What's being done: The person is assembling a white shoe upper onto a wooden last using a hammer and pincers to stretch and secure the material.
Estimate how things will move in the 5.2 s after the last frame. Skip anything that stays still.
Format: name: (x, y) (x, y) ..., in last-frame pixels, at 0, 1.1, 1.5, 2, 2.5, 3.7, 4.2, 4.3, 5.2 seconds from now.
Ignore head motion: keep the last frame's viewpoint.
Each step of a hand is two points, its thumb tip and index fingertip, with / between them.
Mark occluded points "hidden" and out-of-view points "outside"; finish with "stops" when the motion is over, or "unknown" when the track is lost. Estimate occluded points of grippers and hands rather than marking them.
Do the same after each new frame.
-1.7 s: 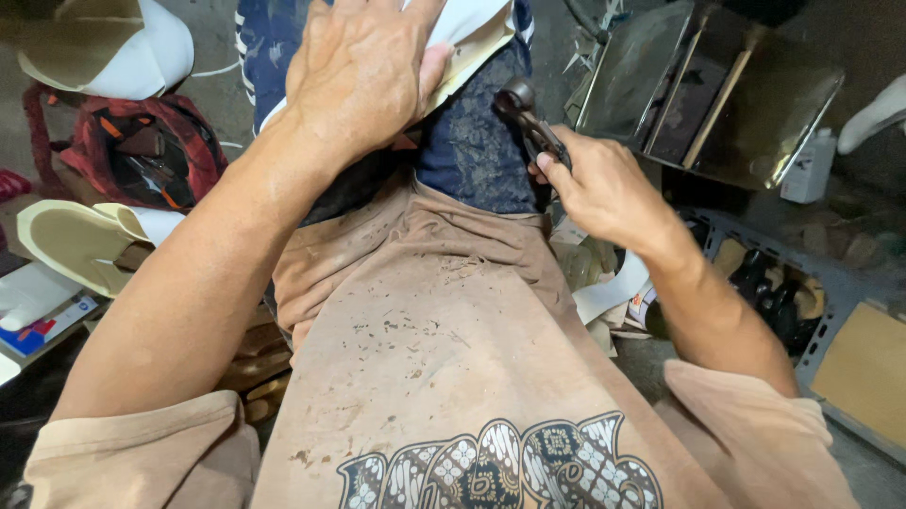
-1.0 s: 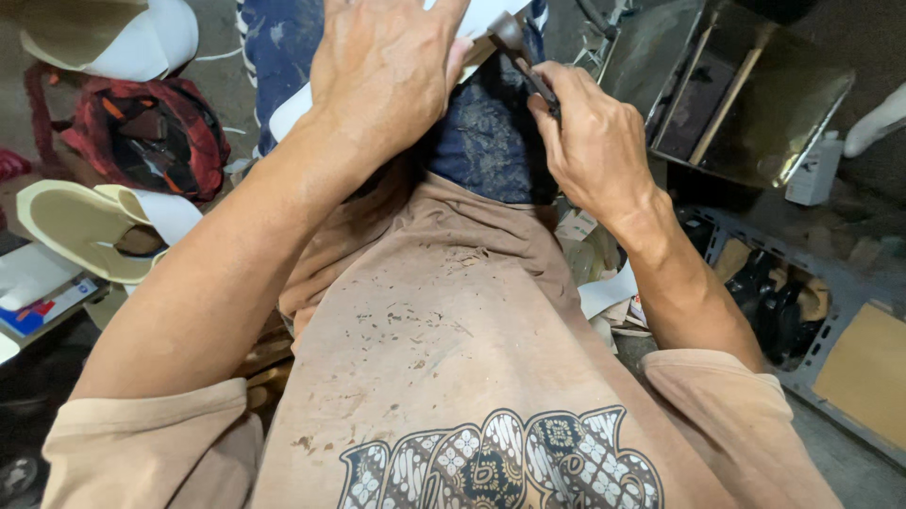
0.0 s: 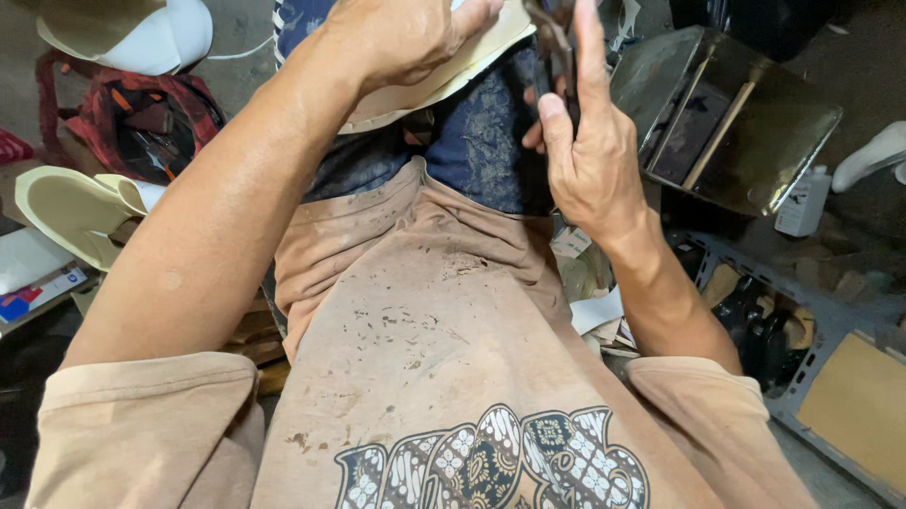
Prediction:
white shoe upper on wooden last: (432, 68) (437, 39) (414, 39) (409, 58) (403, 75) (423, 86) (416, 70) (416, 65) (432, 68)
metal pincers: (552, 57) (512, 80) (523, 129) (438, 142) (442, 152) (445, 164) (453, 123) (452, 121) (468, 131)
left hand: (486, 24)/(475, 7) (438, 88)/outside (388, 61)/(389, 4) (374, 126)/(359, 48) (370, 146)/(361, 79) (386, 155)/(378, 105) (371, 108)/(365, 50) (371, 104)/(365, 45) (397, 118)/(378, 56)
right hand: (555, 101)/(594, 20) (512, 124)/(545, 49) (499, 179)/(503, 153) (461, 178)/(444, 148) (504, 187)/(475, 147) (467, 199)/(498, 202) (469, 153)/(491, 133) (467, 146)/(490, 134) (482, 160)/(500, 177)

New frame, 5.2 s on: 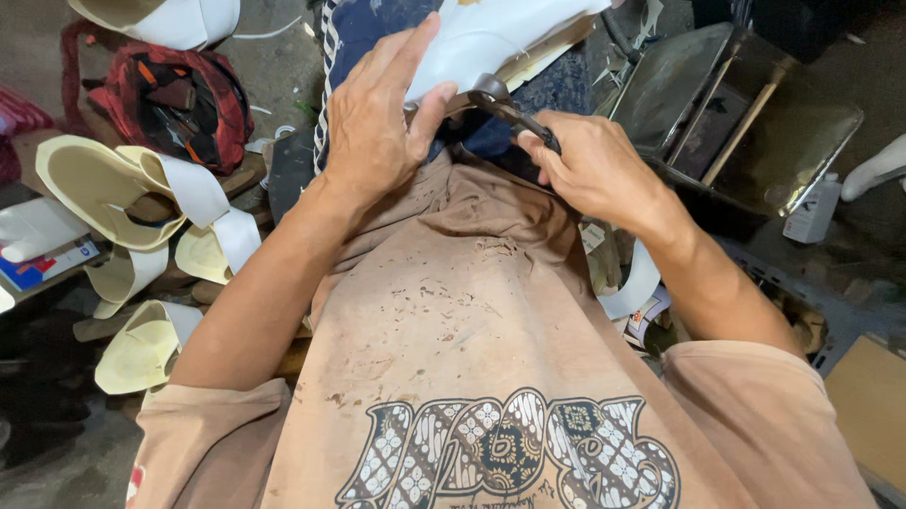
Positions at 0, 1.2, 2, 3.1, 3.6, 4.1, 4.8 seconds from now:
white shoe upper on wooden last: (488, 42) (486, 46) (506, 47) (506, 50) stops
metal pincers: (510, 113) (509, 111) (526, 120) (542, 98) (536, 120) (533, 106) (544, 130)
left hand: (449, 93)/(435, 28) (470, 90)/(457, 21) (481, 100)/(475, 23) (473, 90)/(478, 22) (484, 100)/(493, 31) (501, 90)/(482, 20) (493, 88)/(496, 20)
right hand: (523, 142)/(538, 161) (540, 151)/(555, 147) (544, 159)/(566, 150) (557, 132)/(568, 120) (550, 154)/(571, 147) (556, 144)/(576, 141) (562, 162)/(566, 151)

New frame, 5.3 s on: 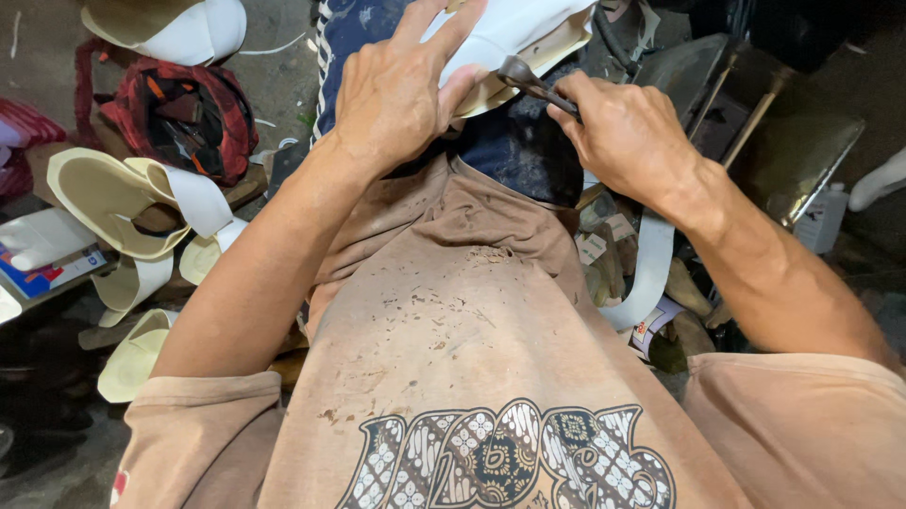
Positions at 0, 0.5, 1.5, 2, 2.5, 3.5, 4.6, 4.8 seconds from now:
white shoe upper on wooden last: (495, 42) (520, 57) (474, 66) (484, 74) stops
metal pincers: (541, 88) (541, 130) (525, 220) stops
wooden-handled hammer: hidden hidden hidden outside (542, 7) (541, 69) (545, 144) (536, 159)
left hand: (478, 84)/(483, 13) (498, 114)/(506, 34) (481, 63)/(467, 64) (489, 80)/(482, 92) (489, 77)/(481, 85) (501, 114)/(474, 69) (503, 158)/(449, 76) (511, 160)/(451, 70)
right hand: (554, 120)/(572, 104) (561, 163)/(575, 155) unknown

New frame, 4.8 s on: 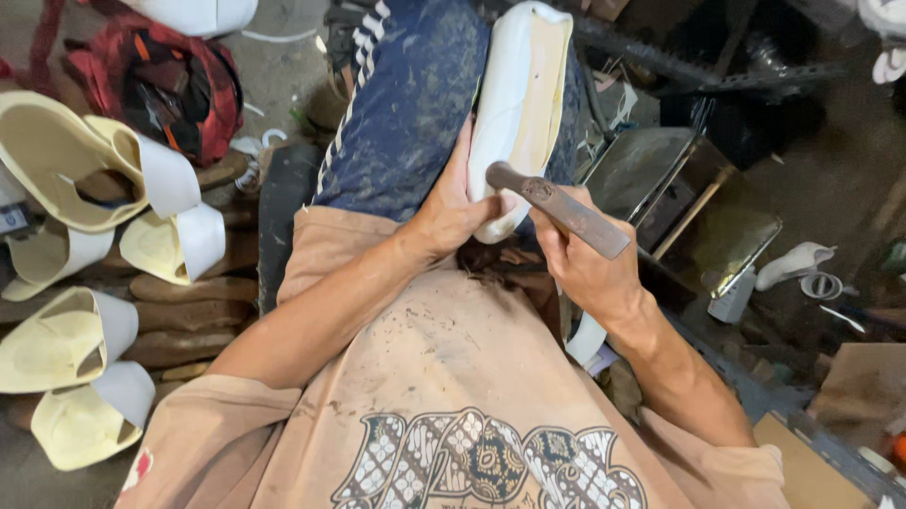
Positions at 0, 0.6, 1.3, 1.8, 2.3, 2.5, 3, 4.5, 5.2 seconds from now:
white shoe upper on wooden last: (518, 120) (505, 111) (486, 109) (482, 110) (503, 128) (513, 130) (509, 137) (505, 123) (502, 127)
wooden-handled hammer: (559, 212) (657, 200) (538, 157) (563, 172) (746, 156) (636, 180) (654, 157) (645, 138) (726, 133)
left hand: (526, 203)/(482, 107) (471, 188)/(450, 75) (456, 175)/(445, 105) (450, 171)/(442, 114) (461, 196)/(463, 147) (463, 200)/(465, 154) (460, 204)/(464, 161) (455, 192)/(455, 135) (446, 179)/(438, 123)
right hand: (542, 209)/(545, 197) (624, 212)/(615, 213) (515, 175)/(515, 151) (530, 179)/(546, 171) (699, 161)/(688, 164) (613, 181)/(607, 183) (638, 153)/(639, 168) (618, 151)/(625, 118) (690, 132)/(679, 136)

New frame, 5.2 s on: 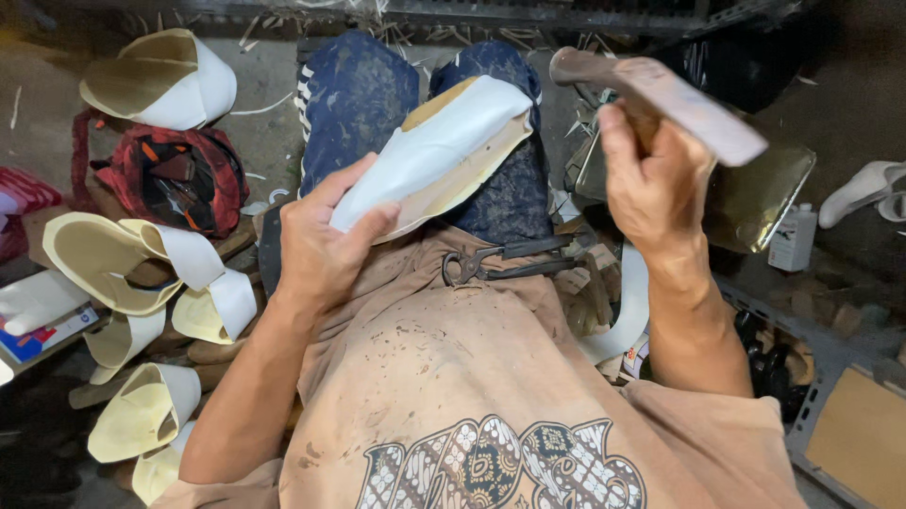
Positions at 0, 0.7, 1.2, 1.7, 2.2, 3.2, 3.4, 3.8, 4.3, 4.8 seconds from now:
white shoe upper on wooden last: (436, 156) (429, 165) (432, 155) (489, 117) (460, 206) (417, 175) (420, 182) (419, 175) (424, 190) (432, 180)
wooden-handled hammer: (651, 105) (542, 168) (546, 137) (612, 20) outside stops
left hand: (395, 216)/(375, 169) (394, 202)/(380, 165) (402, 219)/(379, 170) (524, 144)/(500, 47) (471, 258)/(390, 206) (392, 236)/(366, 179) (400, 237)/(378, 184) (404, 225)/(407, 188) (410, 218)/(399, 212) (411, 196)/(403, 196)
right hand: (610, 115)/(608, 119) (500, 178)/(508, 177) (535, 108)/(546, 97) unknown

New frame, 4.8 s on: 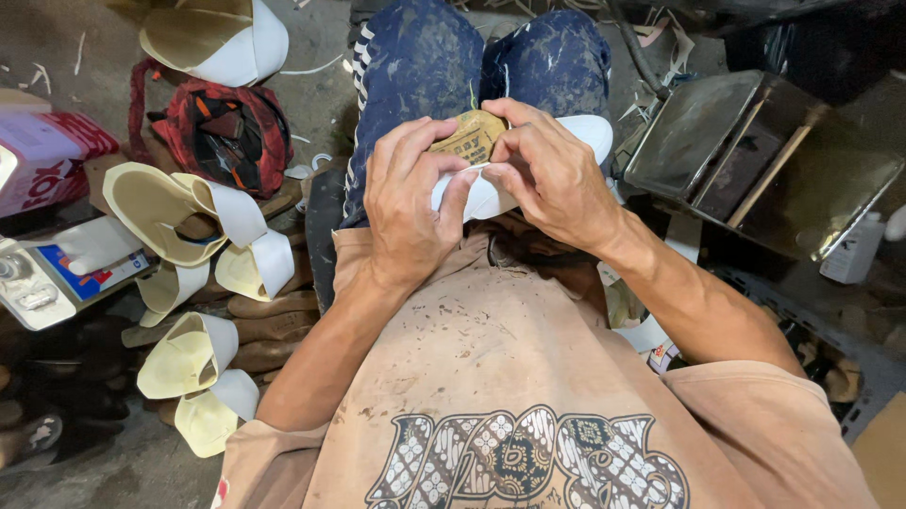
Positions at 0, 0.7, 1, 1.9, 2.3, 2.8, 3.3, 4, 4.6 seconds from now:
white shoe upper on wooden last: (498, 163) (498, 162) (493, 166) (496, 155) (492, 147) (492, 142) (493, 141) (492, 144) (482, 148)
left hand: (473, 178)/(464, 178) (467, 184)/(443, 133) (467, 188)/(441, 149) (467, 174)/(442, 139) (470, 164)/(442, 132) (480, 172)/(450, 133) (481, 174)/(451, 134) (479, 176)/(451, 136) (469, 164)/(443, 128)
right hand: (488, 170)/(499, 166) outside outside outside unknown

